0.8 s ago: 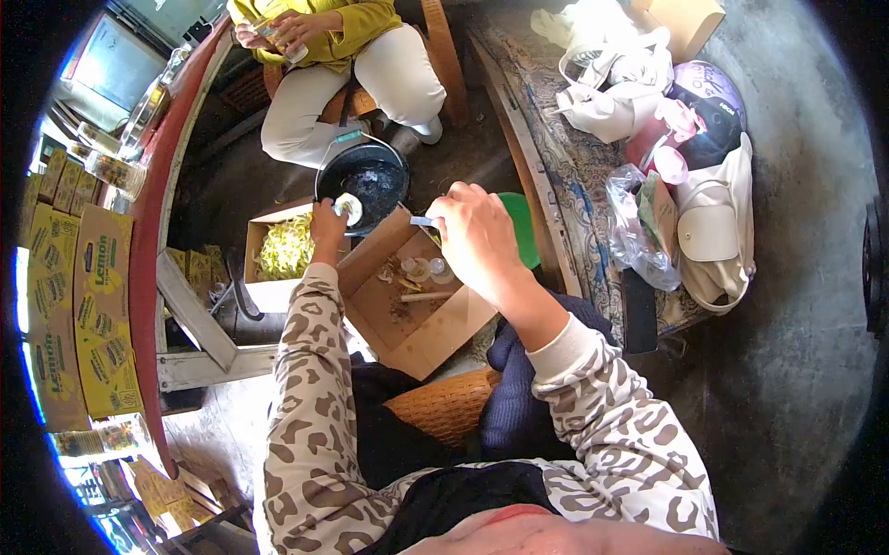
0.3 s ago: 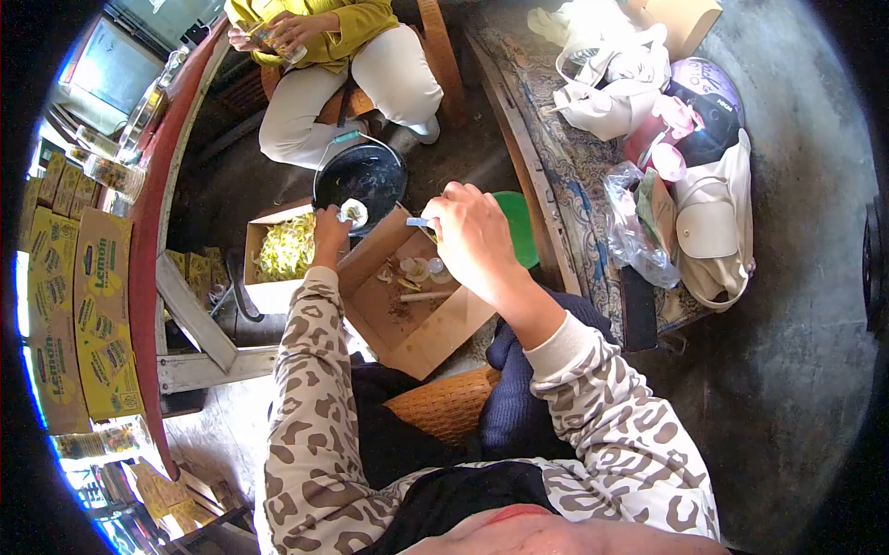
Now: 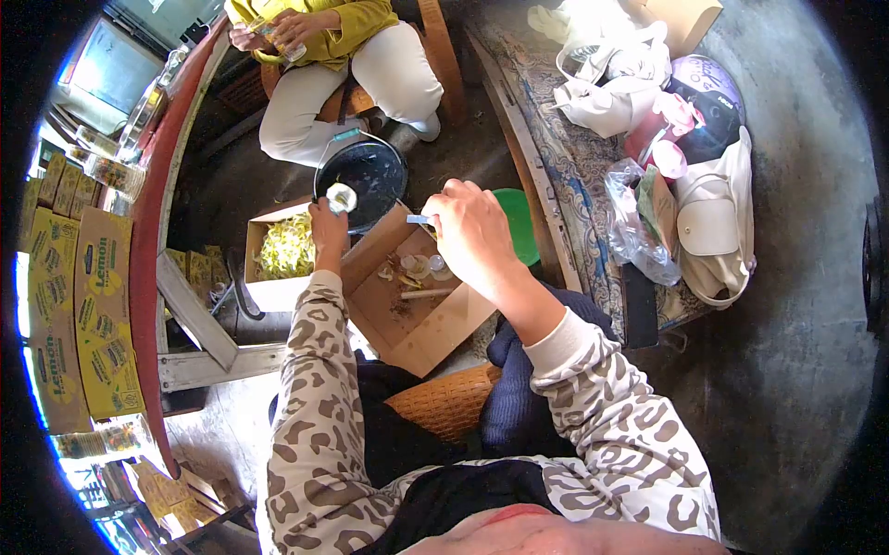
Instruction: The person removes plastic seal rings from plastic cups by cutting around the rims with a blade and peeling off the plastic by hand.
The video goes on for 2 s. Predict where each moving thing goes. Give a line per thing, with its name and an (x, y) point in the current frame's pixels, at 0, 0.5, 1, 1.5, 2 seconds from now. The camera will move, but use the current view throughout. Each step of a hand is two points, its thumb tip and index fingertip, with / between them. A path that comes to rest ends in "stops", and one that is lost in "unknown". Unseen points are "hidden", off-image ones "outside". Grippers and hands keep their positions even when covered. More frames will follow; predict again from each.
small blade with blue handle: (420, 219) (426, 216) (437, 221) (412, 316) (417, 290)
clear plastic cup: (340, 198) (351, 225) hidden hidden hidden
left hand: (344, 212)/(328, 201) (338, 237)/(331, 234) (345, 284)/(335, 274) (309, 301)/(299, 290) (249, 317)/(237, 310)
right hand: (436, 213)/(436, 216) (449, 214)/(442, 213) (453, 216)/(446, 220) (424, 304)/(420, 304) (421, 298)/(407, 278)

